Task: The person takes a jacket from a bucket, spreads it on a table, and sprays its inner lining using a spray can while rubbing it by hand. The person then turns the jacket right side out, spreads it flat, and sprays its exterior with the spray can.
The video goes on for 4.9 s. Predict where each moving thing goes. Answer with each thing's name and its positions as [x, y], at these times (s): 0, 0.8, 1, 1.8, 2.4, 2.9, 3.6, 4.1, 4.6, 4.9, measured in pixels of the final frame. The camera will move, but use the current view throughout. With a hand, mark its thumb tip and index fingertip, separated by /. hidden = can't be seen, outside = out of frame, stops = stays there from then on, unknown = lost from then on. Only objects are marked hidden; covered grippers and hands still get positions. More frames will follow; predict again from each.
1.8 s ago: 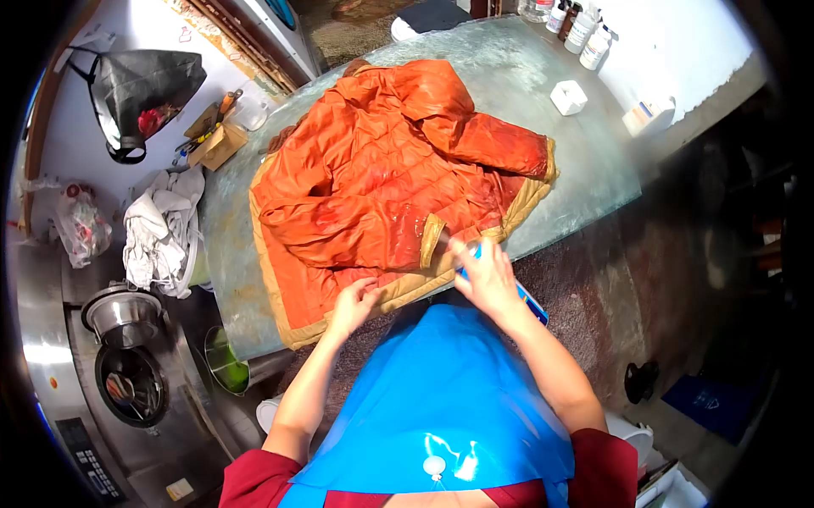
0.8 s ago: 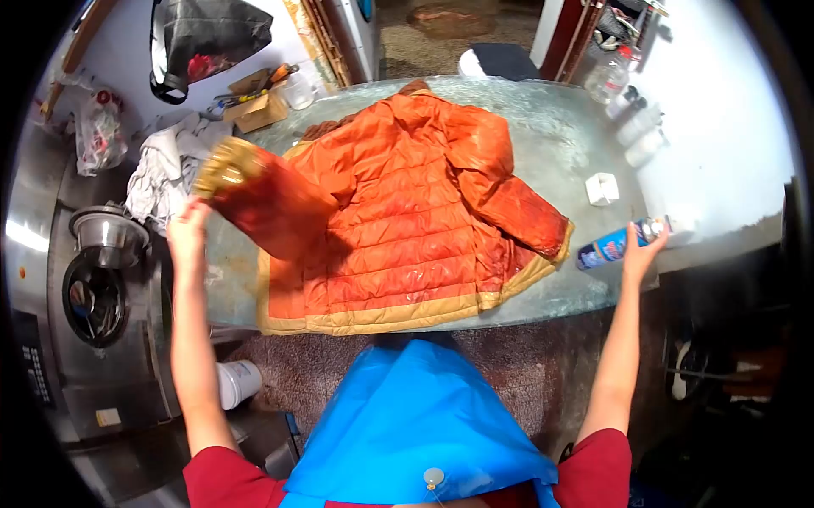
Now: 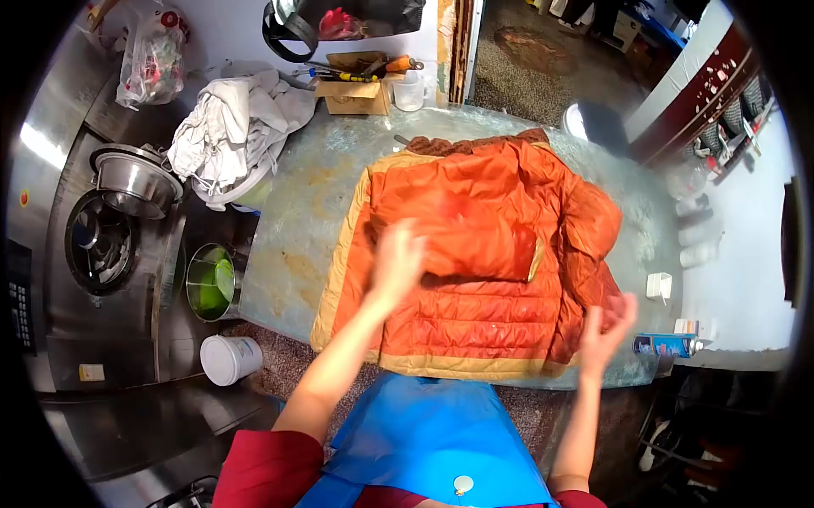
tan padded jacket with orange lining: [471, 254] [493, 236] [534, 261] [600, 275] [582, 314] [613, 329] [582, 285] [555, 252] [512, 271] [500, 271]
left hand: [423, 243]/[406, 224] [421, 220]/[428, 211] [477, 283]/[502, 273] [499, 184]/[510, 141] [557, 243]/[572, 217] [572, 236]/[587, 211] [569, 281]/[590, 247] [158, 209]/[155, 207] [429, 212]/[415, 180] [349, 115]/[359, 101]
right hand: [596, 310]/[625, 295] [440, 273]/[430, 212] [460, 303]/[459, 242] [405, 402]/[373, 368] outside [608, 392]/[695, 309] [658, 213]/[665, 216] [649, 157]/[646, 169] [517, 286]/[525, 276] [427, 293]/[428, 288]

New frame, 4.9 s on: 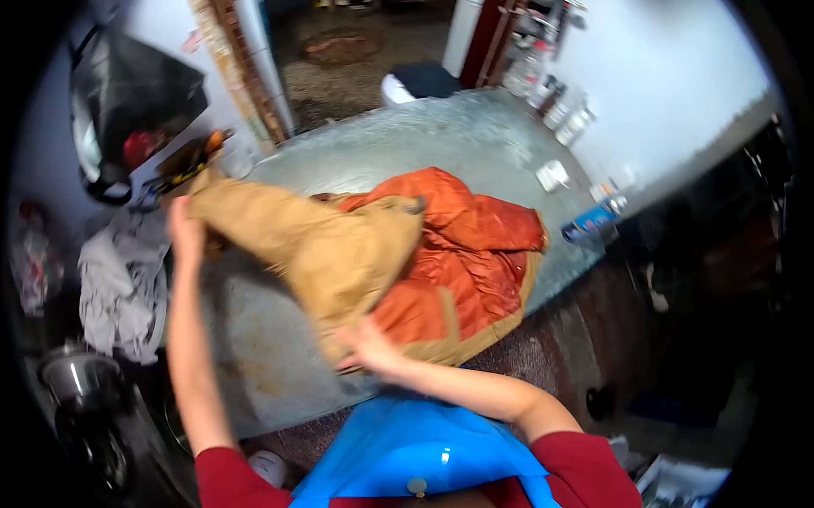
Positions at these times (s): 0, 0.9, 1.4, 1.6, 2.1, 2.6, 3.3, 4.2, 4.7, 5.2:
tan padded jacket with orange lining: [388, 267] [444, 254] [428, 255] [424, 259] [398, 277] [383, 296] [362, 322] [398, 277] [382, 258] [364, 270]
left hand: [191, 218]/[192, 200] [480, 313]/[478, 300] [536, 307]/[530, 295] [531, 330]/[524, 319] [499, 311]/[492, 301] [382, 268]/[357, 267] [525, 243]/[505, 214] [611, 287]/[597, 252] [345, 184]/[337, 186] [234, 208]/[229, 218]
right hand: [338, 327]/[339, 322] [524, 241]/[521, 242] [497, 209]/[495, 205] [481, 237]/[477, 233] [434, 210]/[439, 198] [441, 379]/[428, 375] [396, 241]/[379, 240] [277, 205]/[271, 195] [304, 218]/[292, 205] [578, 212]/[572, 198]

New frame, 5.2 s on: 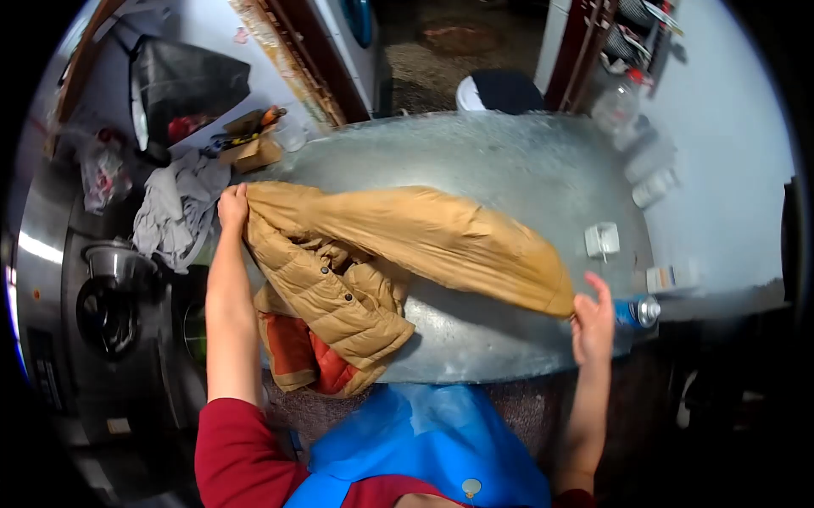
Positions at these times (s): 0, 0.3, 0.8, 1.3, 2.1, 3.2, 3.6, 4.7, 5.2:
tan padded jacket with orange lining: [350, 267] [385, 267] [396, 292] [378, 290] [393, 239] [412, 282] [415, 279] [401, 275] [398, 288]
blue spray can: [635, 312] [635, 312] [635, 312] [635, 312] [635, 312] [635, 312] [635, 312] [624, 308] [552, 421]
left hand: [248, 183]/[246, 190] [349, 132]/[366, 129] [336, 282]/[318, 257] [301, 159]/[309, 162] [278, 293]/[267, 288] [388, 338]/[393, 312] [376, 254]/[385, 210] [418, 328]/[416, 301] [401, 325]/[399, 309]
right hand: [567, 299]/[571, 278] [539, 325]/[564, 308] [500, 336]/[520, 305] [558, 362]/[567, 348] [446, 320]/[460, 300] [552, 382]/[548, 371] [544, 373]/[543, 369] [630, 291]/[667, 289] [543, 406]/[566, 378]

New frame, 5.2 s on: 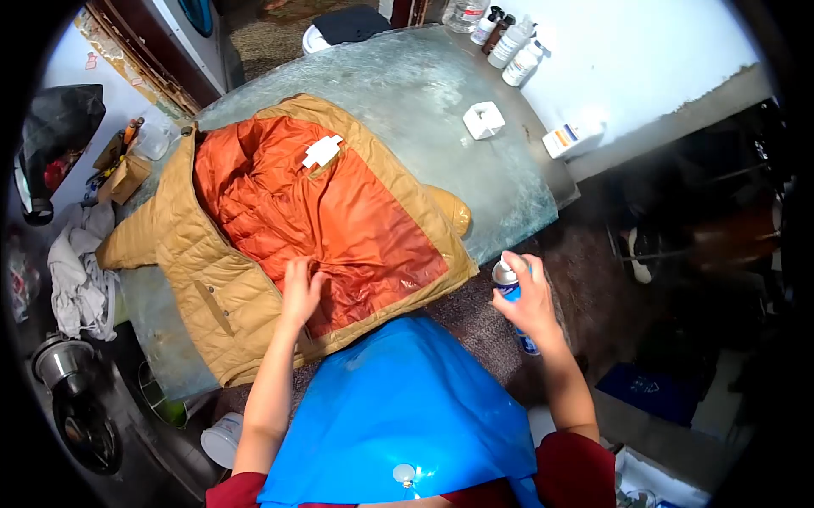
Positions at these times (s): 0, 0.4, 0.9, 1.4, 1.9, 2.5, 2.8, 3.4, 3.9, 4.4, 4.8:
tan padded jacket with orange lining: [299, 239] [291, 249] [285, 251] [290, 244] [293, 247] [295, 252] [288, 289] [267, 282] [230, 301] [214, 334] [192, 344]
blue spray can: [516, 302] [511, 310] [516, 267] [520, 299] [519, 333] [493, 356] [492, 359] [407, 398] [358, 409] [270, 444] [266, 433]
left hand: [318, 275]/[309, 260] [273, 308]/[271, 298] [294, 300]/[292, 288] [346, 277]/[345, 247] [336, 274]/[342, 251] [294, 337]/[296, 330] [228, 384]/[233, 377] [120, 393]/[118, 385] [112, 388]/[111, 382] [140, 401]/[138, 394] [140, 400]/[136, 398]
right hand: [499, 291]/[508, 252] [488, 310]/[487, 272] [485, 261]/[480, 218] [502, 296]/[507, 255] [502, 324]/[513, 290] [480, 341]/[493, 310] [477, 348]/[488, 321] [375, 403]/[359, 389] [340, 412]/[323, 399] [246, 440]/[222, 431] [252, 437]/[227, 426]

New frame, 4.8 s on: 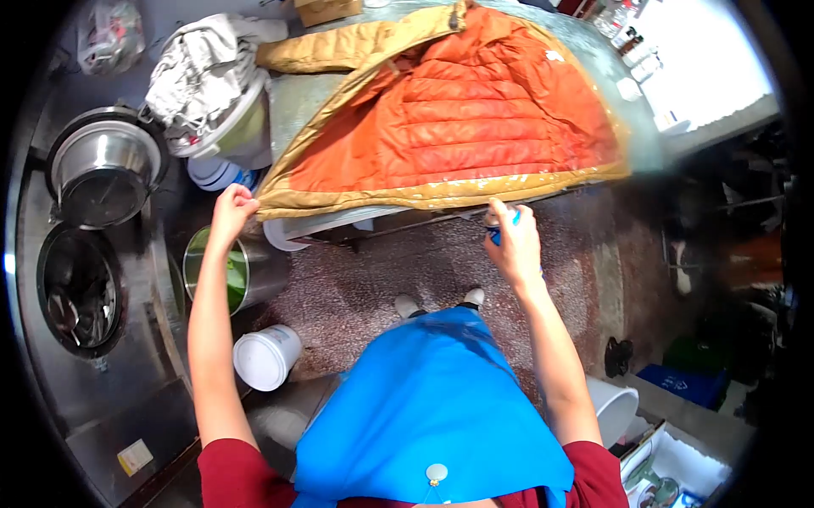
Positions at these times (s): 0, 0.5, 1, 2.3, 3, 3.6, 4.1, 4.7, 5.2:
tan padded jacket with orange lining: [439, 124] [426, 122] [432, 124] [462, 114] [479, 106] [515, 70] [468, 87] [433, 90] [421, 60]
blue spray can: [507, 239] [370, 237] [488, 244] [428, 211] [446, 169] [517, 140] [518, 91] [440, 67] [415, 54]
left hand: [255, 203]/[249, 199] [255, 203]/[241, 193] [253, 202]/[238, 190] [261, 206]/[244, 192] [244, 199]/[230, 190] [407, 68]/[403, 50] [288, 49]/[282, 46] [287, 142]/[284, 145] [292, 131]/[290, 133]
right hand: [493, 239]/[494, 201] [336, 233]/[310, 199] [457, 235]/[452, 196] [380, 193]/[364, 160] [400, 150]/[392, 103] [485, 123]/[483, 90] [485, 85]/[477, 54] [412, 79]/[391, 45] [382, 67]/[355, 37]

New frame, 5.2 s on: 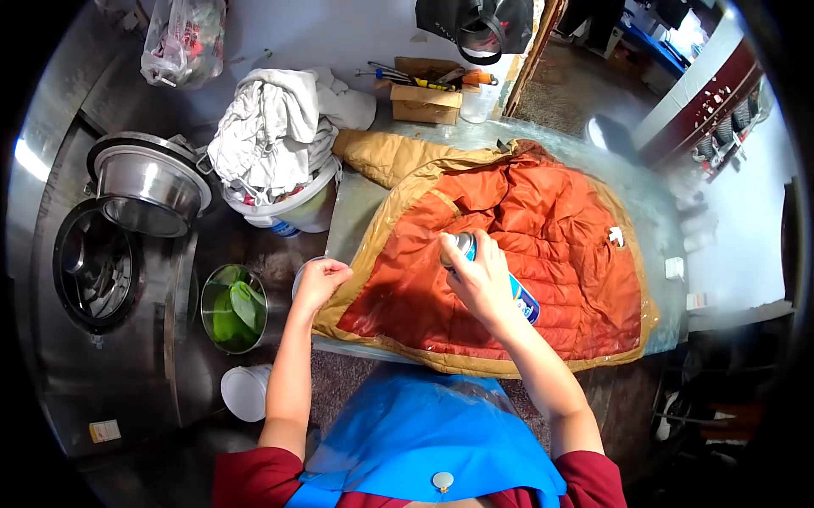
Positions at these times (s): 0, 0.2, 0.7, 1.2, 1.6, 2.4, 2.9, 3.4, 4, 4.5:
tan padded jacket with orange lining: [496, 260] [501, 262] [517, 262] [525, 252] [540, 235] [490, 216] [492, 227] [516, 243] [547, 267] [563, 271]
blue spray can: [492, 279] [492, 285] [508, 273] [543, 258] [552, 274] [516, 183] [528, 196] [580, 306] [574, 297] [604, 300]
left hand: [349, 272]/[348, 271] [352, 277]/[350, 275] [345, 276]/[344, 273] [394, 207]/[390, 187] [478, 150]/[474, 149] [324, 174]/[326, 174] [401, 164]/[395, 154] [437, 256]/[433, 233] [427, 274]/[418, 251] [425, 291]/[416, 270]
right hand: [457, 271]/[442, 237] [453, 270]/[437, 241] [469, 254]/[460, 223] [525, 257]/[542, 216] [527, 273]/[546, 231] [487, 171]/[480, 141] [507, 197]/[506, 158] [571, 288]/[594, 252] [547, 280]/[559, 254] [581, 278]/[588, 253]

